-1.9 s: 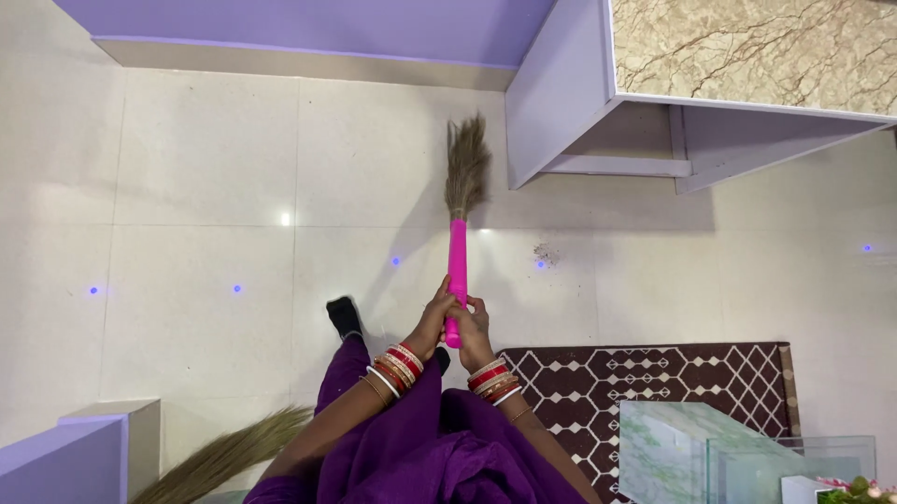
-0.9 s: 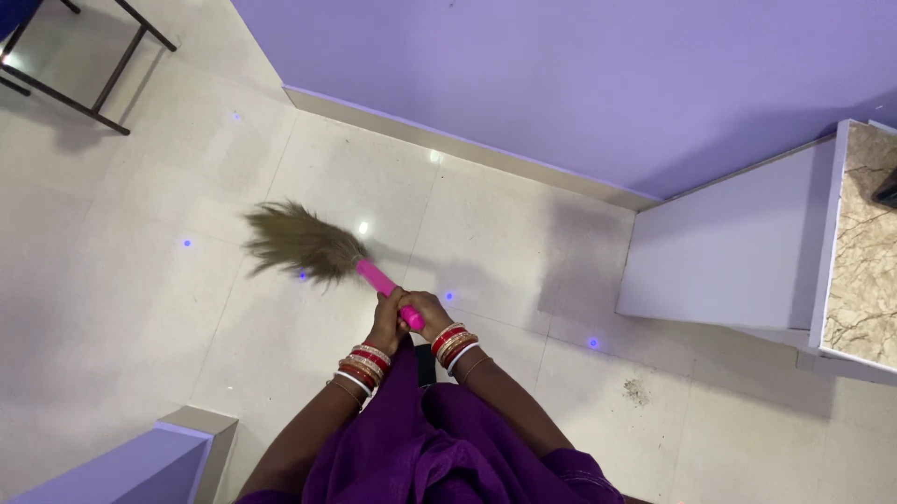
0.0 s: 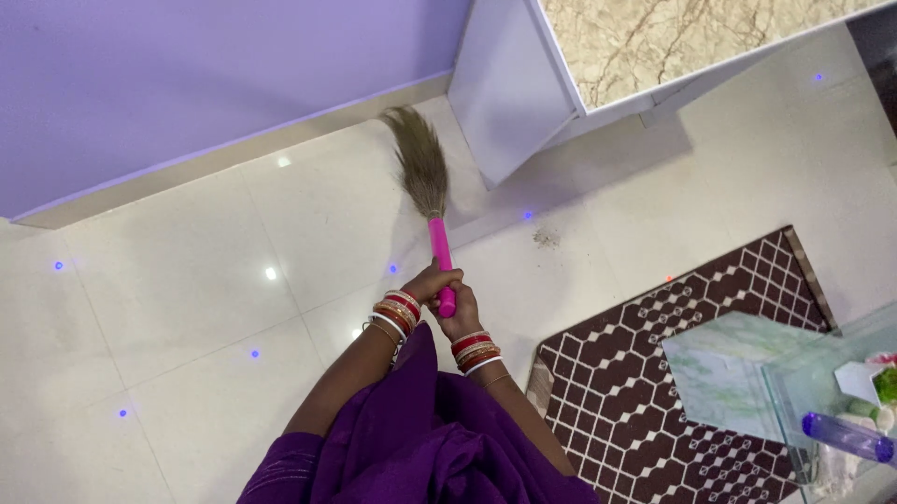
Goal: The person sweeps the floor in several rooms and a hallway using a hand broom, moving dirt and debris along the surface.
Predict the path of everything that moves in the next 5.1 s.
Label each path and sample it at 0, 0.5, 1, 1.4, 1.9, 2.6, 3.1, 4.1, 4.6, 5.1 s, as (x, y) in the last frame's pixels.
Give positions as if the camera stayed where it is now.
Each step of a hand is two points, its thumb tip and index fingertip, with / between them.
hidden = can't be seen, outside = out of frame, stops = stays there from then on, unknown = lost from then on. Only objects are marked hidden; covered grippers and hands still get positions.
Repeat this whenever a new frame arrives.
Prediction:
grass broom with pink handle: (435, 217) (538, 286) (638, 311) (612, 317) (665, 322) (613, 375) (732, 329) (770, 347) (880, 301) (710, 268)
left hand: (460, 275)/(448, 266) (571, 346)/(553, 339) (651, 375)/(636, 366) (632, 385)/(611, 367) (661, 406)/(653, 392) (642, 452)/(632, 453) (739, 382)/(731, 383) (804, 393)/(814, 409) (879, 377)/(860, 360) (732, 307)/(736, 322)
right hand: (452, 280)/(442, 279) (554, 351)/(542, 348) (635, 380)/(624, 375) (622, 390)/(612, 387) (645, 409)/(638, 394) (620, 451)/(611, 440) (726, 388)/(716, 379) (806, 404)/(794, 409) outside/(883, 373) (748, 319)/(731, 309)

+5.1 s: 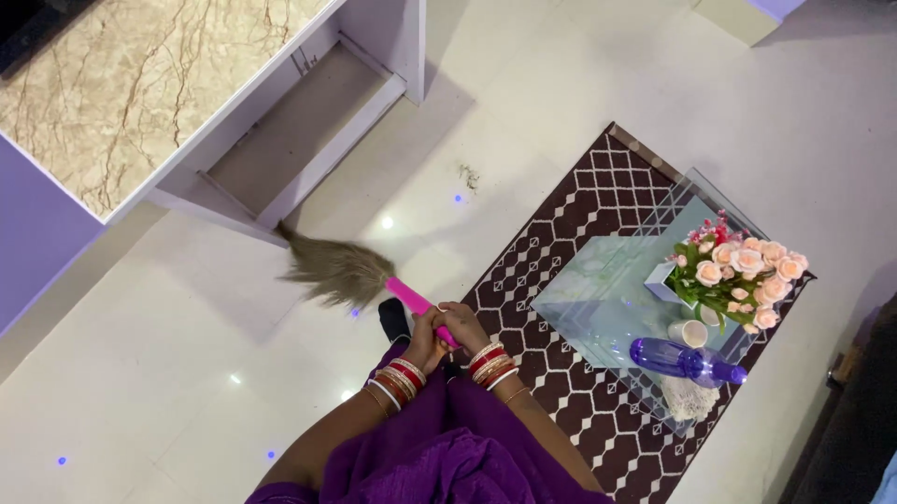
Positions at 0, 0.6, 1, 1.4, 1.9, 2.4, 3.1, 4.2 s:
grass broom with pink handle: (388, 281) (468, 156) (456, 189) (484, 264) (550, 175) (455, 207) (518, 110) (467, 91)
left hand: (437, 306)/(449, 320) (473, 226)/(468, 215) (493, 271)/(494, 261) (529, 303)/(545, 321) (552, 233)/(568, 243) (502, 246)/(515, 259) (516, 184)/(516, 178) (468, 145)/(456, 142)
right hand: (438, 321)/(437, 310) (466, 238)/(467, 229) (489, 288)/(486, 287) (535, 309)/(528, 316) (556, 244)/(552, 235) (507, 255)/(499, 250) (514, 203)/(504, 199) (462, 147)/(443, 142)

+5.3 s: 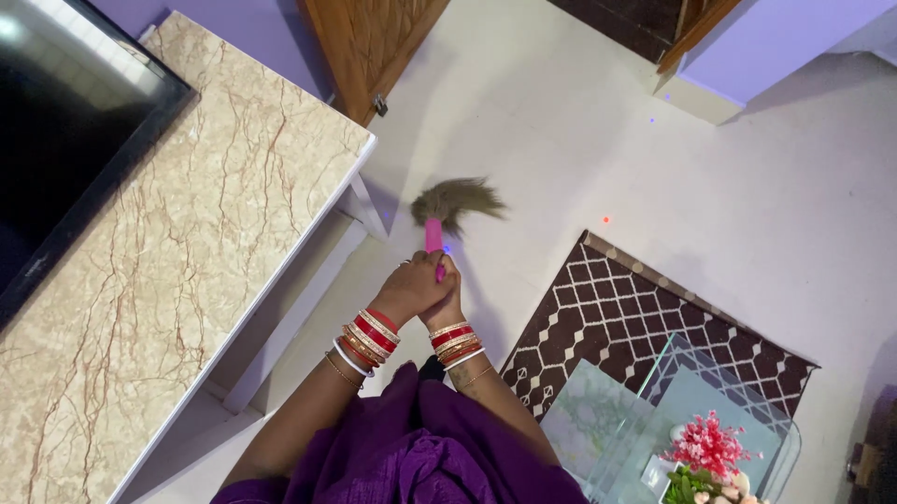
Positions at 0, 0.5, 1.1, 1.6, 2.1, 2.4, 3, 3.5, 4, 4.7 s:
grass broom with pink handle: (435, 220) (474, 167) (438, 225) (463, 155) (437, 254) (412, 173) (577, 145) (593, 113) (693, 75) outside
left hand: (454, 278)/(439, 252) (467, 267)/(464, 228) (433, 279)/(434, 256) (427, 249)/(436, 218) (411, 241)/(417, 230) (419, 249)/(420, 218) (530, 194)/(533, 185) (593, 165)/(586, 161) (644, 105)/(640, 109) (649, 12)/(634, 24)
right hand: (442, 258)/(429, 263) (460, 239)/(454, 240) (431, 252)/(424, 251) (438, 223)/(429, 224) (418, 227)/(404, 219) (420, 222)/(412, 224) (527, 191)/(525, 194) (580, 166)/(575, 167) (633, 116)/(625, 119) (635, 17)/(626, 25)

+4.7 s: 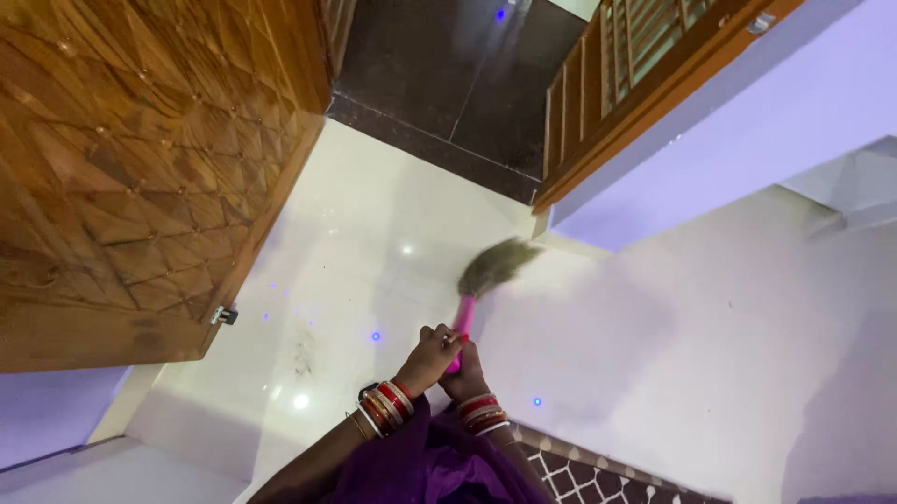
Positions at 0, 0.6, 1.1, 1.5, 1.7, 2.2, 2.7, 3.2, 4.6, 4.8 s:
grass broom with pink handle: (468, 295) (421, 179) (390, 301) (414, 368) (412, 325) (495, 142) (454, 161) (438, 286) (410, 361) (378, 358)
left hand: (466, 335)/(457, 329) (485, 228)/(466, 226) (483, 277)/(456, 285) (462, 323)/(452, 326) (465, 296)/(457, 301) (515, 186)/(510, 186) (521, 209)/(493, 213) (493, 263)/(481, 277) (455, 321)/(444, 329) (421, 333)/(416, 333)
right hand: (453, 333)/(448, 329) (483, 238)/(476, 250) (485, 280)/(492, 292) (464, 321)/(471, 330) (470, 298)/(471, 306) (512, 199)/(507, 206) (526, 214)/(520, 223) (501, 271)/(494, 273) (459, 321)/(463, 327) (428, 332)/(428, 337)

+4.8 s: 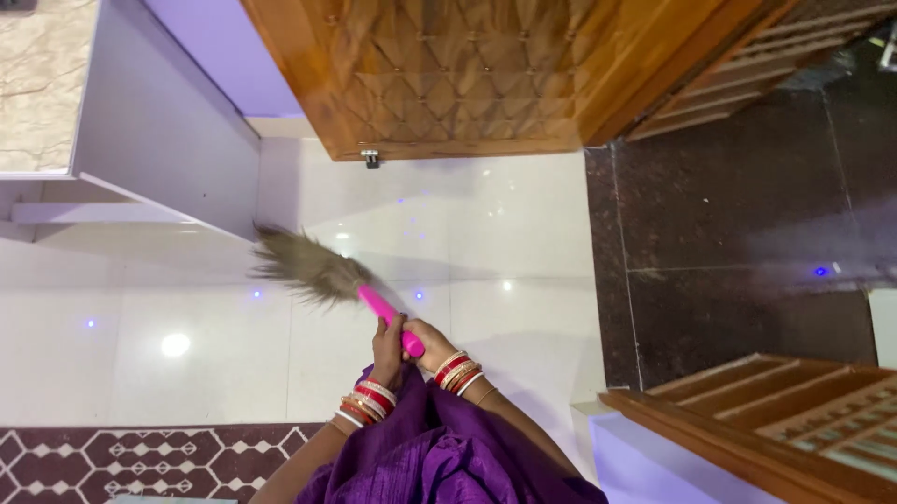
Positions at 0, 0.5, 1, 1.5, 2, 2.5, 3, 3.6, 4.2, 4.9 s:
grass broom with pink handle: (362, 288) (387, 200) (533, 205) (557, 191) (631, 229) (712, 218) (584, 262) (711, 228) (827, 164) (795, 242)
left hand: (398, 317)/(400, 314) (418, 243)/(417, 245) (511, 256)/(506, 248) (553, 266)/(535, 251) (659, 276)/(631, 271) (691, 286)/(676, 273) (644, 295)/(621, 295) (731, 274)/(723, 287) (772, 192)/(761, 184) (738, 229)/(728, 236)
right hand: (405, 325)/(400, 328) (418, 253)/(415, 257) (507, 268)/(501, 268) (548, 272)/(538, 275) (639, 290)/(631, 286) (678, 299)/(667, 294) (640, 306)/(635, 320) (725, 286)/(706, 289) (757, 199)/(732, 199) (723, 227)/(718, 217)

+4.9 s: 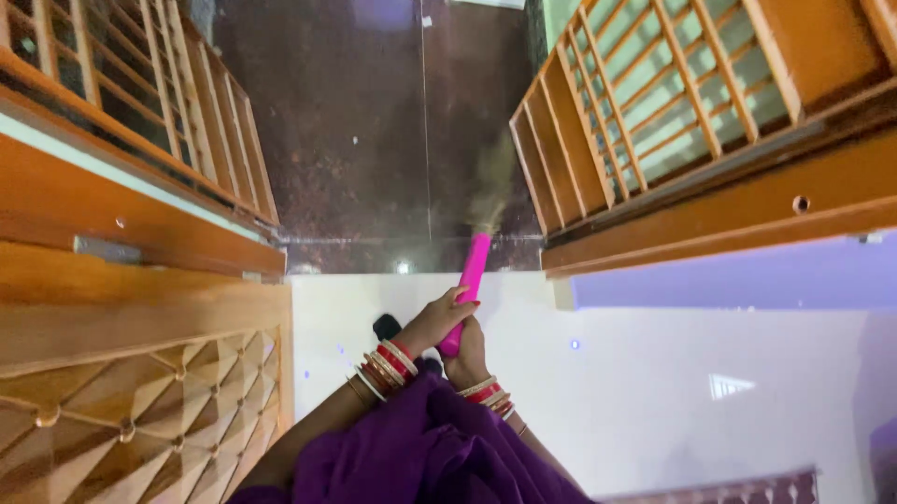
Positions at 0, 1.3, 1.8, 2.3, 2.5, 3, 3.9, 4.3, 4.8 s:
grass broom with pink handle: (482, 234) (459, 223) (476, 294) (415, 231) (403, 202) (419, 259) (365, 89) (406, 201) (363, 66)
left hand: (474, 308)/(467, 290) (465, 321)/(432, 292) (458, 334)/(465, 319) (436, 295)/(420, 272) (422, 290)/(401, 267) (382, 291)/(385, 284) (335, 178)/(331, 171) (387, 217)/(383, 230) (400, 142)/(380, 133)
right hand: (464, 309)/(449, 305) (450, 306)/(440, 308) (458, 316)/(451, 322) (418, 256)/(414, 263) (408, 248)/(405, 257) (384, 270)/(370, 276) (350, 170)/(363, 165) (376, 198)/(374, 201) (378, 131)/(381, 122)

